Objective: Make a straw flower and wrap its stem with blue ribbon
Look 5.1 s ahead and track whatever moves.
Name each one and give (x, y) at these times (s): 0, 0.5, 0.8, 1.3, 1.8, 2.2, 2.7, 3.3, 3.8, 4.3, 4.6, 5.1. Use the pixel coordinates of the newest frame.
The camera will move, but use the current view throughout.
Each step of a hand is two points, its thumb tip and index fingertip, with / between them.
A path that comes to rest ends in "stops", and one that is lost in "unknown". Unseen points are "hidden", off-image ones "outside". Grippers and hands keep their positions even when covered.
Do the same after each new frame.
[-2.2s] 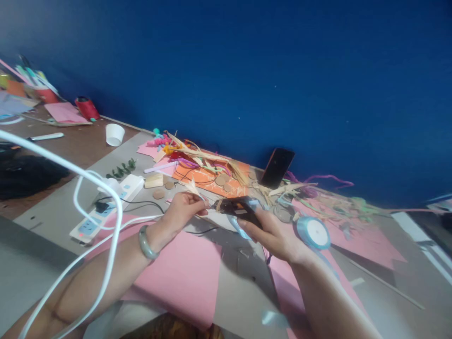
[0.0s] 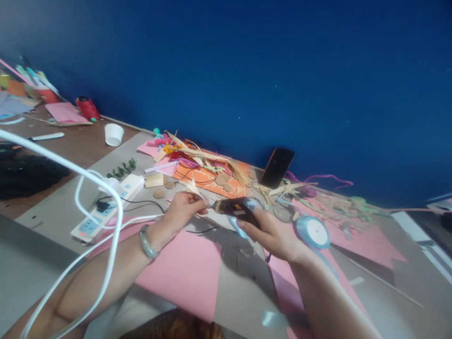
black hot glue gun: (237, 208) (238, 206) (238, 206) (238, 207) (237, 207) (238, 206) (244, 205) (251, 204) (256, 204) stops
small straw flower: (196, 191) (195, 190) (195, 190) (195, 190) (195, 189) (195, 188) (193, 188) (200, 195) (204, 200) stops
light blue ribbon strip: (242, 232) (242, 231) (242, 231) (242, 230) (242, 231) (242, 230) (260, 236) (246, 231) (291, 239) stops
left hand: (210, 201)/(207, 203) (210, 201)/(207, 204) (210, 201)/(207, 203) (210, 200)/(207, 203) (210, 199)/(206, 202) (209, 200)/(206, 203) (209, 199)/(206, 201) (215, 207)/(212, 210) (217, 212)/(214, 218) (216, 214)/(213, 220) (217, 211)/(210, 220) (217, 213)/(210, 221)

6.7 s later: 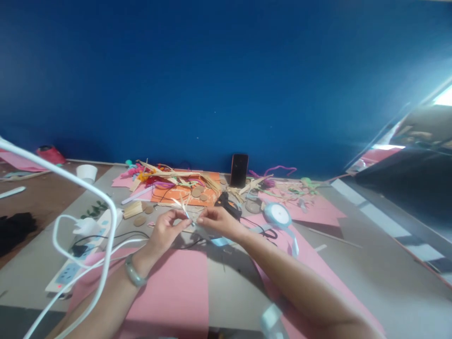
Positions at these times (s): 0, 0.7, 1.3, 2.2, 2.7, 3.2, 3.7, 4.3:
small straw flower: (183, 208) (179, 205) (177, 205) (176, 204) (171, 202) stops
light blue ribbon strip: (261, 235) (296, 267) (254, 235) (258, 256) (261, 230) (267, 243) (257, 242) (248, 241)
black-handled scissors: (265, 234) (265, 234) (265, 238) (285, 258) (298, 237) (311, 216) (230, 263) hidden
left hand: (189, 220)/(186, 220) (188, 217)/(183, 217) (186, 217)/(182, 216) (185, 213)/(181, 214) (183, 213)/(179, 214) stops
right hand: (196, 221)/(200, 224) (225, 213)/(222, 215) (273, 245)/(272, 245) (285, 259)/(290, 259) (296, 243)/(303, 242) (319, 227)/(308, 220) (223, 270)/(223, 258) unknown

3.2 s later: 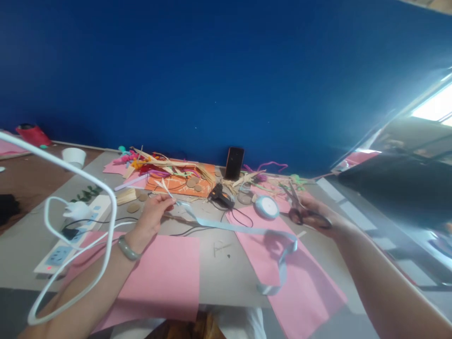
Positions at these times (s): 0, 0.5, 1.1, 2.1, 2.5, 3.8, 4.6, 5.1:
light blue ribbon strip: (258, 231) (241, 227) (219, 224) (216, 225) (218, 225) (219, 223) (221, 223) (224, 224)
black-handled scissors: (299, 208) (219, 247) hidden (191, 221) (193, 221) stops
right hand: (307, 217)/(297, 211) (217, 253)/(217, 243) unknown

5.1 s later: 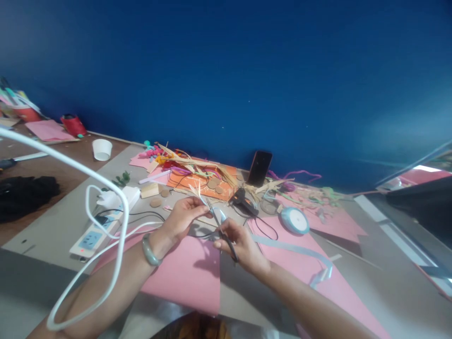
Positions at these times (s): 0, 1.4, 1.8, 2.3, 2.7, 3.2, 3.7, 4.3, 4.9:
small straw flower: (198, 195) (203, 199) (204, 198) (208, 198) (205, 197) (205, 197) (212, 197) stops
light blue ribbon strip: (279, 245) (293, 250) stops
black-handled scissors: (222, 231) (314, 250) (316, 249) (357, 264) stops
right hand: (214, 244)/(221, 234) (317, 241)/(311, 237) (323, 239)/(320, 242) (272, 242)/(269, 246) (262, 242)/(258, 244) (251, 263)/(248, 262) (262, 249)/(258, 250) (274, 215)/(271, 219) (260, 198)/(263, 198)

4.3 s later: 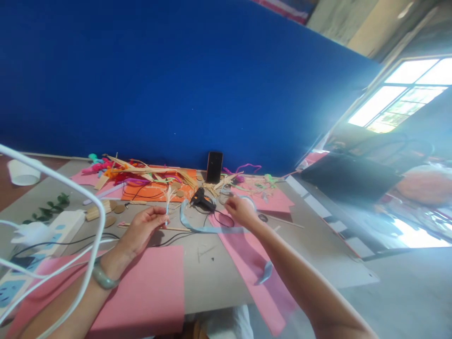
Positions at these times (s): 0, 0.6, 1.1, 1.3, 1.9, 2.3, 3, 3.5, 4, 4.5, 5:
small straw flower: (168, 201) (168, 201) (168, 201) (167, 200) (167, 200) (166, 201) (155, 196) (152, 196) (152, 198) (152, 197) (153, 203)
straw flower with blue stem: hidden (223, 187) (230, 180) (236, 176) (245, 161) (244, 153) (175, 187) (177, 186) (172, 193) (167, 193) (164, 195)
left hand: (168, 217)/(165, 212) (168, 217)/(166, 212) (168, 216)/(165, 212) (168, 216)/(165, 212) (168, 216)/(165, 211) (168, 216)/(166, 211) (163, 207)/(159, 206) (166, 204)/(163, 205) (164, 209)/(160, 211) (165, 209)/(159, 210) (168, 212)/(162, 213)
right hand: (227, 206)/(226, 209) (218, 192)/(221, 192) (222, 187)/(225, 185) (229, 184)/(228, 186) (242, 172)/(241, 175) (236, 171)/(237, 171) (173, 208)/(176, 209) (174, 208)/(176, 208) (166, 217)/(169, 218) (167, 216)/(175, 216) (167, 215)/(177, 210)

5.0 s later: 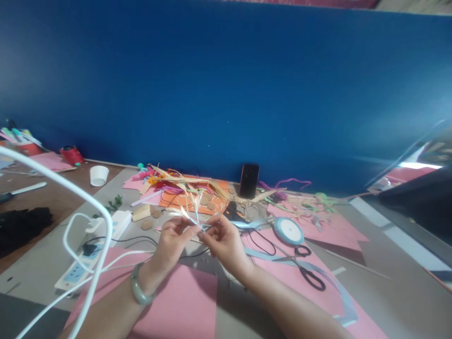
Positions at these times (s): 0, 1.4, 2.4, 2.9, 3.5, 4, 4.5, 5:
small straw flower: (186, 215) (205, 214) (206, 214) (211, 214) stops
straw flower with blue stem: (196, 208) (208, 210) (209, 210) (214, 211) stops
left hand: (199, 226)/(194, 227) (204, 230)/(201, 225) (204, 232)/(200, 221) (206, 231)/(203, 224) (206, 234)/(202, 228) (202, 229)/(198, 222) stops

